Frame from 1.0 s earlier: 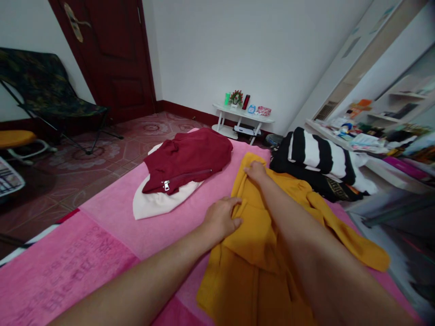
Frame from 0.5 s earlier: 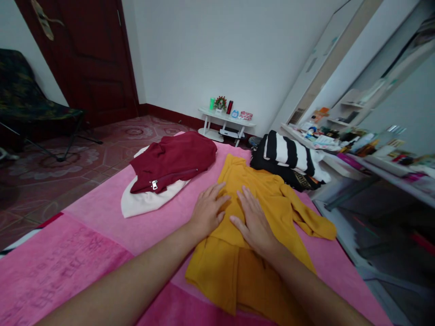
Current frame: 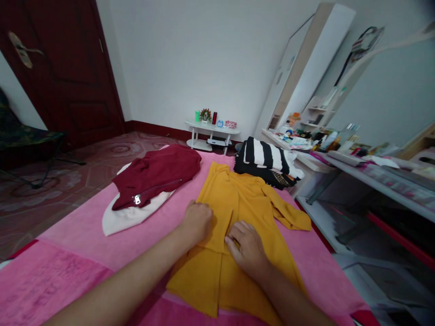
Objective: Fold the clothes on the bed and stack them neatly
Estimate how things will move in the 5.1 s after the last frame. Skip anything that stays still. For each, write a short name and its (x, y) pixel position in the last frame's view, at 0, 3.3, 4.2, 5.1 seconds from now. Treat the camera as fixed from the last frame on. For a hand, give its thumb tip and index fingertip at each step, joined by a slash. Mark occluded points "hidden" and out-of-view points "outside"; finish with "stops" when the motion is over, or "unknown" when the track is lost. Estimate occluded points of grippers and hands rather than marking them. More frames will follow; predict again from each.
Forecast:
mustard yellow top: (235, 231) (236, 231) (230, 249) (220, 233)
left hand: (208, 219)/(208, 221) (239, 208)/(238, 200) (225, 199)/(223, 185) (235, 147)/(235, 154)

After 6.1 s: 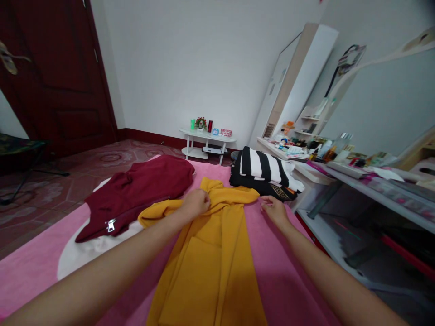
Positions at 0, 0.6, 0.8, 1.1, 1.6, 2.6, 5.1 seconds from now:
mustard yellow top: (211, 252) (210, 248) (209, 250) (210, 244) (210, 243) (210, 263) (208, 279)
left hand: (208, 203)/(208, 203) (224, 209)/(227, 209) (224, 219)/(229, 220) (213, 197)/(212, 204) (193, 200)/(193, 198) (190, 210)/(192, 206) (198, 213)/(193, 218)
right hand: (263, 204)/(261, 199) (261, 199)/(255, 186) (258, 196)/(249, 188) (249, 188)/(246, 185) (240, 188)/(243, 187) (221, 207)/(225, 200) (227, 196)/(223, 205)

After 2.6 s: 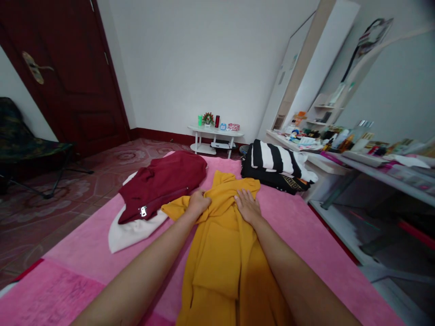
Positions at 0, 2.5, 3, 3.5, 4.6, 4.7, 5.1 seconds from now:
mustard yellow top: (228, 244) (230, 254) (237, 257) (235, 238) (234, 241) (234, 243) (234, 261)
left hand: (207, 199)/(208, 196) (223, 196)/(218, 201) (254, 229)/(255, 228) (233, 210)/(237, 203) (227, 206)/(230, 206) (227, 207)/(229, 206) (225, 212)/(234, 206)
right hand: (236, 197)/(239, 191) (241, 186)/(237, 195) (247, 201)/(246, 202) (252, 182)/(251, 186) (247, 186)/(247, 182) (247, 191)/(245, 185) (266, 273)/(252, 261)

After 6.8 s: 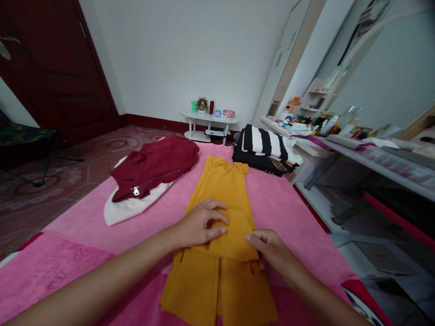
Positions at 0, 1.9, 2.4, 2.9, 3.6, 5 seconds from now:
mustard yellow top: (219, 237) (222, 211) (224, 201) (227, 185) (227, 181) (223, 186)
left hand: (223, 229)/(227, 225) (205, 186)/(201, 179) (216, 167)/(213, 165) (195, 194)/(209, 189) (221, 184)/(225, 183) (240, 191)/(227, 174)
right hand: (245, 233)/(251, 247) (246, 189)/(251, 192) (245, 174)/(245, 170) (262, 212)/(249, 198) (245, 188)/(241, 188) (237, 168)/(234, 166)

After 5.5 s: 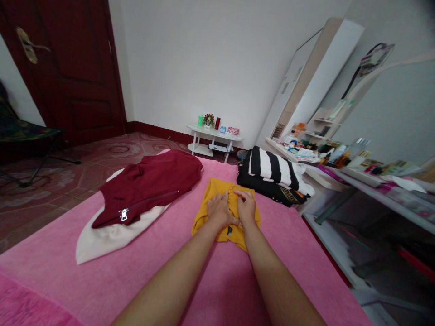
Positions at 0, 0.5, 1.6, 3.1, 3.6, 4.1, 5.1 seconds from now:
mustard yellow top: (227, 212) (227, 212) (227, 213) (231, 217) (231, 216) (230, 201) (275, 229)
left hand: (239, 221)/(226, 192) (237, 220)/(229, 193) (236, 219)/(227, 193) (216, 206)/(215, 203) (212, 215)/(205, 212) (241, 243)/(245, 225) (220, 211)/(221, 203)
right hand: (241, 199)/(234, 192) (241, 200)/(233, 192) (240, 200)/(233, 196) (252, 221)/(245, 217) (252, 219)/(263, 211) (220, 208)/(234, 196) unknown

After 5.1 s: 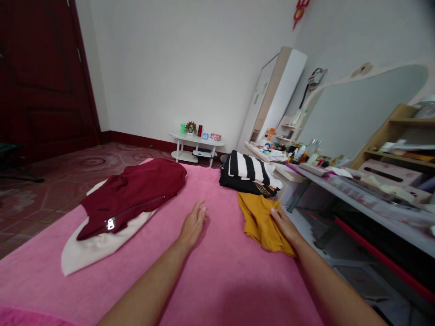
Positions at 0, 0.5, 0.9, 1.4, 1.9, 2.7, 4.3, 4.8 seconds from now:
mustard yellow top: (250, 218) (266, 227) (265, 225) (270, 229) stops
dark red zip jacket: (135, 193) (135, 193) (135, 193) (135, 193) (135, 193) (139, 188) (183, 208) (192, 213)
left hand: (203, 208)/(204, 202) (205, 209)/(206, 203) (206, 211)/(205, 203) (204, 214)/(204, 204) (159, 193)/(158, 183) (120, 197)/(112, 192) (225, 253)/(233, 247) (177, 230)/(183, 219)

